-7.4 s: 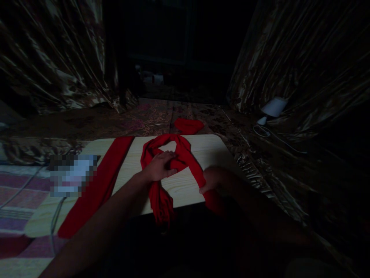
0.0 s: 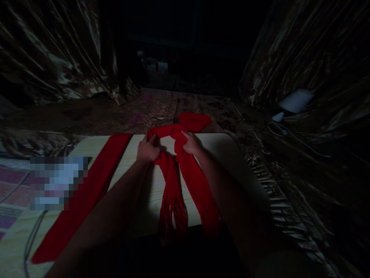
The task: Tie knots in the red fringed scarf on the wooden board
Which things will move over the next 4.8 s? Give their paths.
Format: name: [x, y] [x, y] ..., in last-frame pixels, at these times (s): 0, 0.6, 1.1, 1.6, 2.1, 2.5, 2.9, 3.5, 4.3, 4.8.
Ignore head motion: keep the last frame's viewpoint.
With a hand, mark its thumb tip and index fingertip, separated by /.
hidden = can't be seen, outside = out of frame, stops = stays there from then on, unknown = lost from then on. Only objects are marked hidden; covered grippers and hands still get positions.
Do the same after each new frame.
red fringed scarf: [169, 130] [168, 135] [162, 134] [162, 134] [162, 134] [164, 135] [167, 137] [174, 141] stops
right hand: [184, 145]/[182, 131] [182, 143]/[181, 134] [174, 138]/[169, 136] [174, 138]/[170, 139] [174, 137]/[172, 139] [181, 135]/[179, 136] [215, 143]/[215, 142] [198, 176]/[206, 180] [189, 201]/[193, 190] [201, 200]/[196, 190]

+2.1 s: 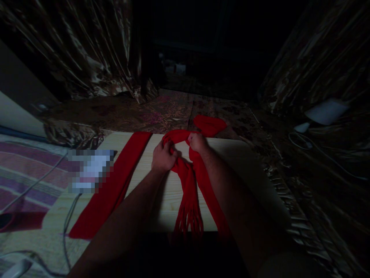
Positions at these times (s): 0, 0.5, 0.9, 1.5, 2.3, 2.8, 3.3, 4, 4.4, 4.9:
red fringed scarf: [180, 136] [182, 137] [186, 139] [193, 144] stops
right hand: [190, 139]/[189, 141] [198, 138]/[196, 139] [232, 150]/[232, 149] [213, 182]/[222, 186] [204, 206]/[208, 195] [216, 206]/[211, 195] [220, 186]/[216, 180] [198, 195]/[193, 192] [203, 203]/[199, 203] [195, 206]/[188, 210]

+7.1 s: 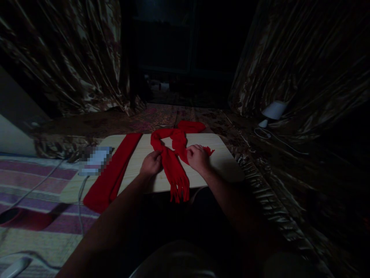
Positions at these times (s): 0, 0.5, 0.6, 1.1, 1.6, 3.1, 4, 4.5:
right hand: [189, 153]/[185, 151] [207, 160]/[198, 152] [205, 163]/[196, 156] [202, 153]/[201, 158] [196, 170]/[202, 163] [204, 158]/[201, 154] [194, 168]/[193, 167] [193, 167]/[193, 162]

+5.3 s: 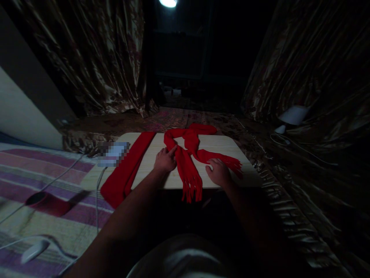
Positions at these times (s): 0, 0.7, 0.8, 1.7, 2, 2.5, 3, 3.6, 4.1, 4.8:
left hand: [175, 158]/[176, 145] [176, 158]/[174, 151] [175, 158]/[174, 152] [175, 158]/[173, 153] [175, 158]/[174, 155] [176, 156]/[176, 152] stops
right hand: [208, 166]/[206, 163] [208, 166]/[207, 163] [208, 165]/[207, 163] [209, 165]/[207, 163] [209, 165]/[208, 163] [213, 164]/[214, 163] [209, 164]/[207, 159] [191, 173]/[185, 174] [190, 169]/[182, 170] [192, 140]/[193, 140]

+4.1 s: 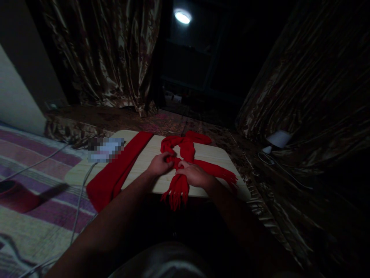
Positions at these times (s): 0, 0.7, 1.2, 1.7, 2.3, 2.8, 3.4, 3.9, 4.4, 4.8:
left hand: [172, 162]/[173, 156] [172, 162]/[173, 156] [172, 161]/[172, 154] [170, 159]/[171, 146] [166, 154]/[163, 157] [163, 158]/[165, 157] [168, 159]/[165, 159] [177, 174]/[184, 165] [178, 173]/[181, 169] [179, 171]/[179, 170]
right hand: [184, 176]/[176, 176] [189, 148]/[190, 147] [182, 148]/[184, 150] [176, 154]/[175, 154] [183, 155]/[182, 150] [196, 147]/[196, 145] [178, 175]/[180, 171] [210, 179]/[208, 161] [217, 158]/[215, 152] [186, 163]/[180, 158]

